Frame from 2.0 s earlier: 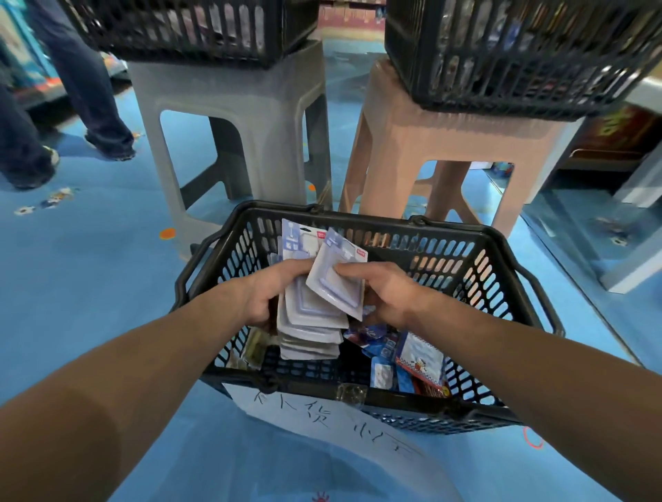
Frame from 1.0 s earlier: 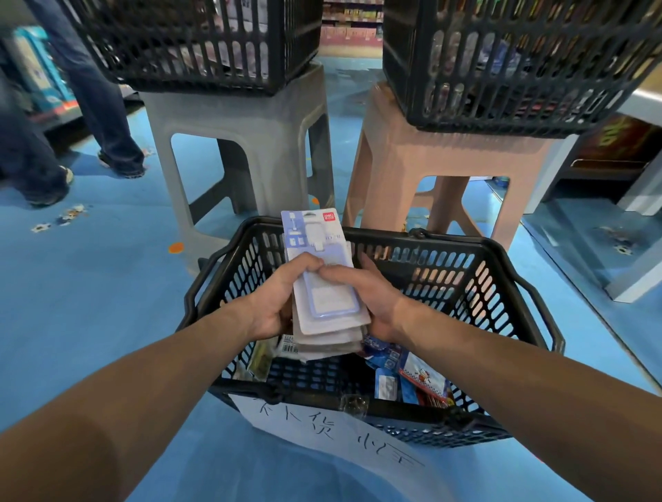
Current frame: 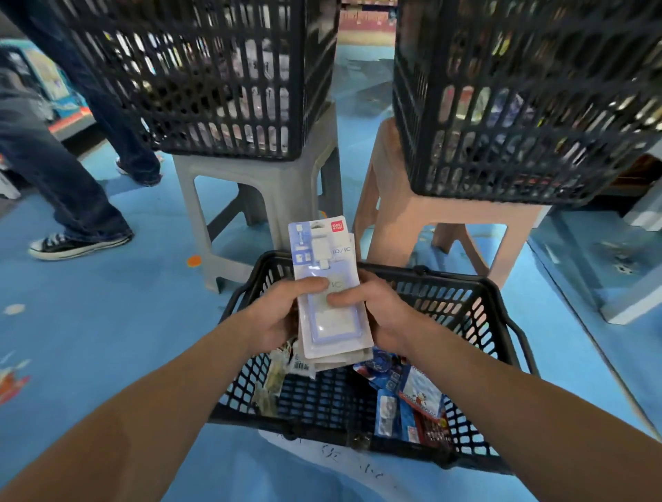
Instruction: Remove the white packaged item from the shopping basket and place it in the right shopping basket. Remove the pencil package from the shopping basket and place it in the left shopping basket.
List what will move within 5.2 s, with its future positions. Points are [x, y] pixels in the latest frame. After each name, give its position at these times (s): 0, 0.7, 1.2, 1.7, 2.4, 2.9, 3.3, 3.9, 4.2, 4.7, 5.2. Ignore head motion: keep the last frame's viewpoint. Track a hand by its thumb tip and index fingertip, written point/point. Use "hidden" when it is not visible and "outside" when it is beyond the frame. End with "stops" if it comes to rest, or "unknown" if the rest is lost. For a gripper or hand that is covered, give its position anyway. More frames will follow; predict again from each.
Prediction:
stack of white card-holder packages: [330, 290] [391, 102] outside outside [518, 162] [510, 194] [516, 184] [547, 107] [552, 101] stops

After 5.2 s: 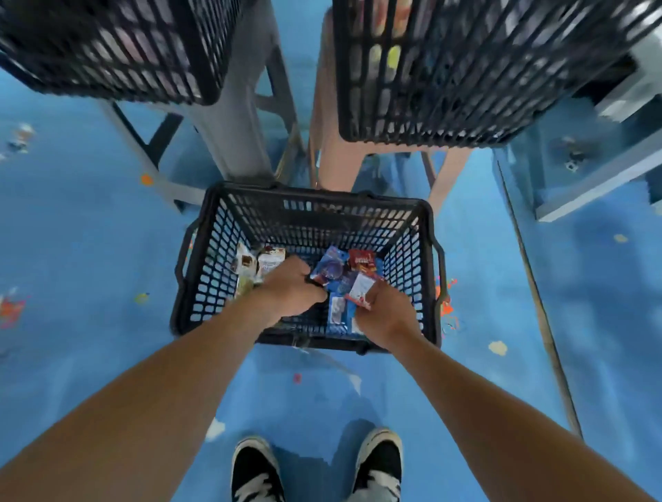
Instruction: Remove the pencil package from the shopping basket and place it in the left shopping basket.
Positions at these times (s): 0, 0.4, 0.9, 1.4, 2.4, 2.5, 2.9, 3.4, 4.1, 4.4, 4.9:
red pencil package: [363, 269] [363, 269] [363, 269] [337, 311] [329, 276] [322, 278] [288, 259] hidden hidden hidden outside
blue spinning-top toy package: [330, 267] [330, 267] [334, 270] [329, 273] [310, 276] stops
left hand: [327, 293]/[313, 278] [330, 283]/[314, 264] [335, 283]/[331, 271] [330, 285]/[330, 272] [327, 258]/[325, 241] [324, 258]/[327, 246] [301, 251]/[308, 238] [218, 119]/[219, 102] unknown
right hand: [359, 311]/[368, 305] [343, 294]/[358, 273] [347, 290]/[355, 275] [346, 287]/[353, 274] [346, 223]/[345, 226] [338, 221]/[339, 220] [302, 241]/[302, 230] outside unknown

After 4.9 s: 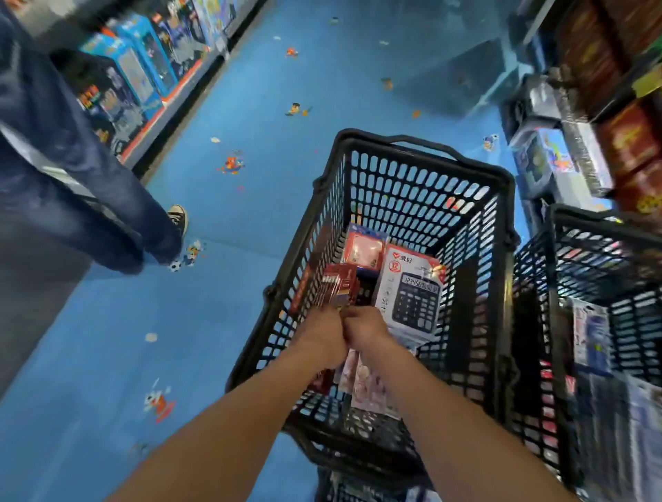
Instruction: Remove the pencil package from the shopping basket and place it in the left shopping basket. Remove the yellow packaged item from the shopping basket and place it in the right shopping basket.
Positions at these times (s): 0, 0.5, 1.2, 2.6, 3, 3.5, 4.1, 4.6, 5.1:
red pencil package: [331, 311] [339, 325] outside hidden hidden hidden hidden hidden hidden
yellow eraser packet with white back: [362, 429] [362, 429] [362, 429] [362, 429] [360, 434] [363, 446] [375, 447] [382, 443] [390, 449]
yellow eraser packet with white back: hidden hidden hidden hidden hidden [383, 446] [411, 456] [404, 458] [403, 443]
left hand: [334, 338]/[331, 319] [343, 345]/[335, 322] outside [355, 435]/[360, 423] [349, 433]/[353, 416] [363, 437]/[360, 422] [378, 430]/[378, 438] [377, 431]/[381, 432] [384, 433]/[385, 448]
right hand: [337, 329]/[335, 329] [349, 334]/[356, 333] outside [378, 445]/[376, 426] [368, 434]/[362, 418] [382, 429]/[379, 433] [413, 448]/[404, 439] [404, 441]/[408, 447] [405, 434]/[404, 439]

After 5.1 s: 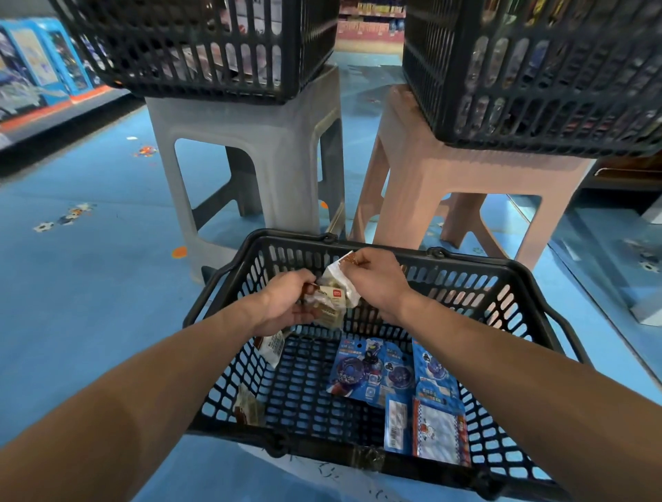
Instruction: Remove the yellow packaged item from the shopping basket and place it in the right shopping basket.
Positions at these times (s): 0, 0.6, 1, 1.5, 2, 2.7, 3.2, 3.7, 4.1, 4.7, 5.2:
yellow eraser packet with white back: [327, 305] [330, 324] [331, 311] [346, 304] [351, 324] [350, 333] [351, 316] [354, 281] [348, 295] [336, 302] [334, 314]
yellow eraser packet with white back: [342, 279] [349, 305] [338, 295] [341, 304] [350, 330] [356, 328] [358, 313] [361, 284] [349, 296] [343, 295] [338, 311]
yellow eraser packet with white back: [271, 348] [271, 348] [271, 348] [271, 348] [271, 348] [301, 345] [321, 343] [323, 295] [311, 287] [320, 309] [325, 320]
left hand: [313, 280]/[315, 292] [339, 310]/[338, 290] [333, 288]/[329, 289] [340, 300]/[343, 292] [314, 328]/[307, 322] [270, 350]/[287, 334] [321, 338]/[314, 335] [315, 287]/[325, 288] [312, 273]/[328, 274] [330, 274]/[342, 286] [323, 278]/[332, 288]
right hand: [344, 265]/[344, 275] [350, 277]/[346, 291] [340, 300]/[342, 290] [343, 288]/[344, 281] [350, 335]/[357, 315] [356, 327]/[353, 321] [359, 317]/[349, 305] [362, 292]/[357, 281] [352, 302]/[342, 294] [343, 296]/[337, 285] [328, 303]/[335, 296]

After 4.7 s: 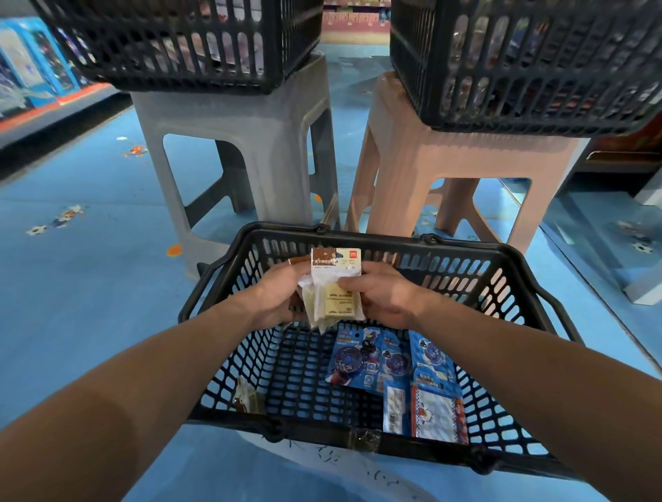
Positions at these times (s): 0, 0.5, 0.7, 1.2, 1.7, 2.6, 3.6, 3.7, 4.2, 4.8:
yellow eraser packet with white back: [331, 292] [329, 304] [327, 294] [343, 327] [342, 325] [355, 329] [356, 302] [357, 302] [355, 301] [344, 330]
yellow eraser packet with white back: [337, 285] [333, 300] [328, 292] [343, 327] [342, 325] [355, 329] [356, 299] [357, 300] [355, 301] [344, 330]
yellow eraser packet with white back: [313, 297] [319, 309] [323, 296] [343, 328] [341, 326] [356, 328] [356, 305] [357, 305] [354, 304] [344, 330]
yellow eraser packet with white back: [247, 397] [247, 397] [247, 397] [247, 397] [262, 396] [300, 401] [336, 306] [340, 304] [340, 298] [338, 331]
left hand: [324, 263]/[336, 275] [317, 268]/[326, 278] [311, 261]/[320, 270] [291, 334]/[299, 324] [251, 377]/[257, 372] [293, 405]/[305, 378] [327, 290]/[344, 305] [328, 311]/[346, 307] [345, 320]/[349, 303] unknown
right hand: [337, 285]/[331, 275] [322, 292]/[329, 286] [313, 303]/[321, 290] [334, 351]/[341, 327] [330, 353]/[338, 325] [350, 351]/[353, 326] [333, 312]/[353, 296] [348, 298]/[352, 298] [338, 333]/[336, 314] [340, 352]/[337, 340]

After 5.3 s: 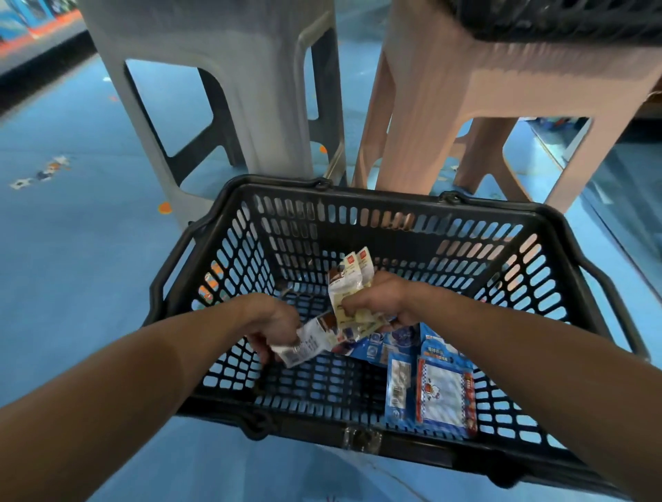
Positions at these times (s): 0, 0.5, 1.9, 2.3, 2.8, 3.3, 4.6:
yellow eraser packet with white back: [359, 293] [360, 280] [338, 259] [326, 247] [299, 80] hidden outside
yellow eraser packet with white back: [359, 293] [360, 280] [338, 259] [326, 247] [299, 80] hidden outside
yellow eraser packet with white back: [359, 295] [360, 283] [338, 259] [326, 247] [299, 80] hidden outside
yellow eraser packet with white back: [348, 293] [351, 278] [338, 259] [326, 247] [299, 80] hidden outside
yellow eraser packet with white back: [306, 341] [328, 277] [335, 259] [325, 247] [297, 64] hidden outside
left hand: [299, 335]/[289, 337] [336, 273]/[339, 285] [333, 276]/[351, 276] [322, 275]/[340, 267] [270, 51]/[318, 165] unknown
right hand: [346, 315]/[350, 302] [334, 301]/[349, 293] [334, 249]/[324, 263] [316, 251]/[306, 253] [270, 109]/[269, 103] unknown

